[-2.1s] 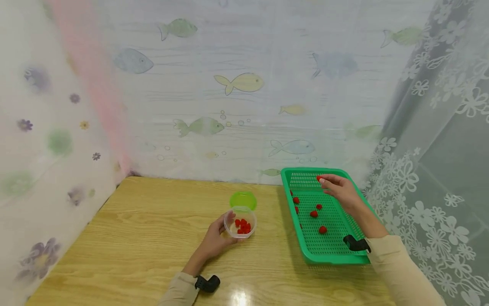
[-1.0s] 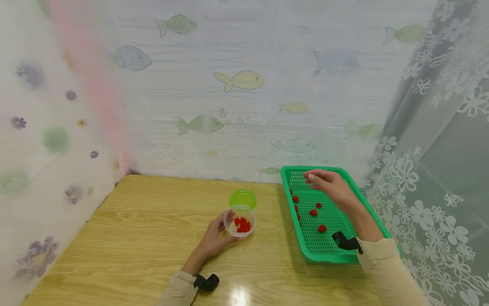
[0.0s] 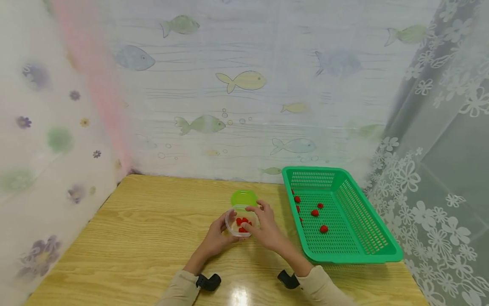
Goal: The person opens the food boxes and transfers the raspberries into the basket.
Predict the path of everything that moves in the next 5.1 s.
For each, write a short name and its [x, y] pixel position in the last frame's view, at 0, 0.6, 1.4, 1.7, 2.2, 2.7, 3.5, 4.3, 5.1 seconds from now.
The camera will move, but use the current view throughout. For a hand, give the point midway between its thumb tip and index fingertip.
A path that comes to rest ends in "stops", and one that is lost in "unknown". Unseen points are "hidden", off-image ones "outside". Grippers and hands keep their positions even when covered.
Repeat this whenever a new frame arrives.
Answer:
red raspberry: hidden hidden hidden hidden hidden hidden hidden [244, 220] [243, 208]
right hand: [243, 217] [238, 216] [234, 225] [234, 224] [236, 227] [235, 227] [236, 225] [235, 223] [240, 210]

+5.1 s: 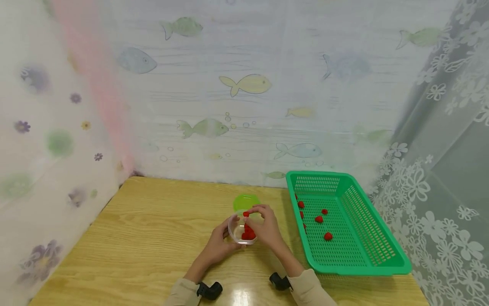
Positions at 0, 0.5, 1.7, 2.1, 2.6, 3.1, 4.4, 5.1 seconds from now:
red raspberry: [246, 214] [247, 216] [282, 237] [304, 225] [335, 200] [344, 186] [345, 181] [325, 209]
right hand: [243, 216] [244, 218] [279, 239] [301, 227] [330, 200] [338, 190] [341, 180] [322, 194]

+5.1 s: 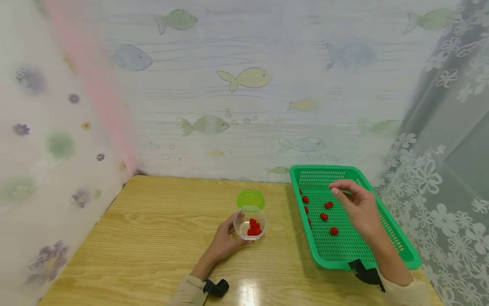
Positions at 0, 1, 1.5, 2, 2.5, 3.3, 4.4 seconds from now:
right hand: [327, 190] [251, 220] [245, 224] [245, 231] [248, 233] [247, 234] [251, 239]

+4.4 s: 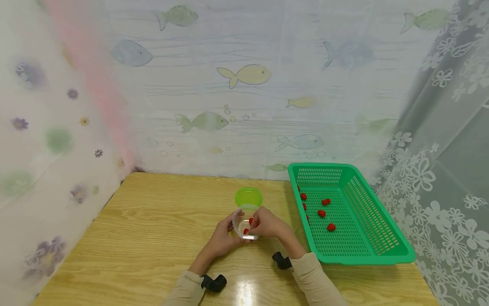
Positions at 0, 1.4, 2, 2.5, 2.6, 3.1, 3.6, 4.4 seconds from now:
red raspberry: hidden hidden hidden hidden [246, 222] [249, 209] [249, 207] [263, 208]
right hand: [250, 235] [248, 230] [248, 233] [244, 228] [244, 225] [247, 211] [245, 209] [259, 208]

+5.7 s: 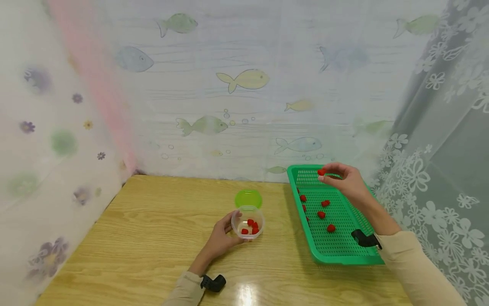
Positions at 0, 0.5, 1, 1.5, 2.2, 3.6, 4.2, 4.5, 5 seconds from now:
red raspberry: [321, 173] [327, 174] [328, 177] [325, 184] [314, 204] stops
right hand: [318, 175] [324, 175] [325, 177] [326, 181] [296, 189] [242, 217] [242, 228] stops

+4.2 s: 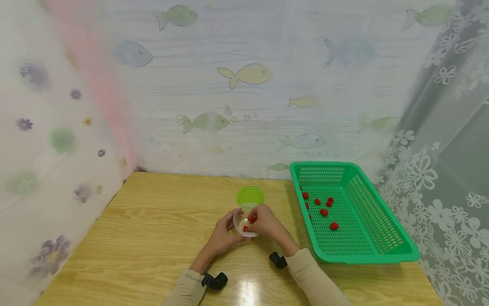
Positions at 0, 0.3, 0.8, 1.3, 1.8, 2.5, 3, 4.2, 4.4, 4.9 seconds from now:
red raspberry: [246, 229] [246, 229] [247, 224] [247, 223] [246, 222] [246, 214] [254, 205] [251, 204] [251, 204] [273, 190]
right hand: [244, 227] [244, 228] [245, 225] [244, 228] [242, 226] [242, 216] [251, 207] [248, 205] [248, 205] [271, 193]

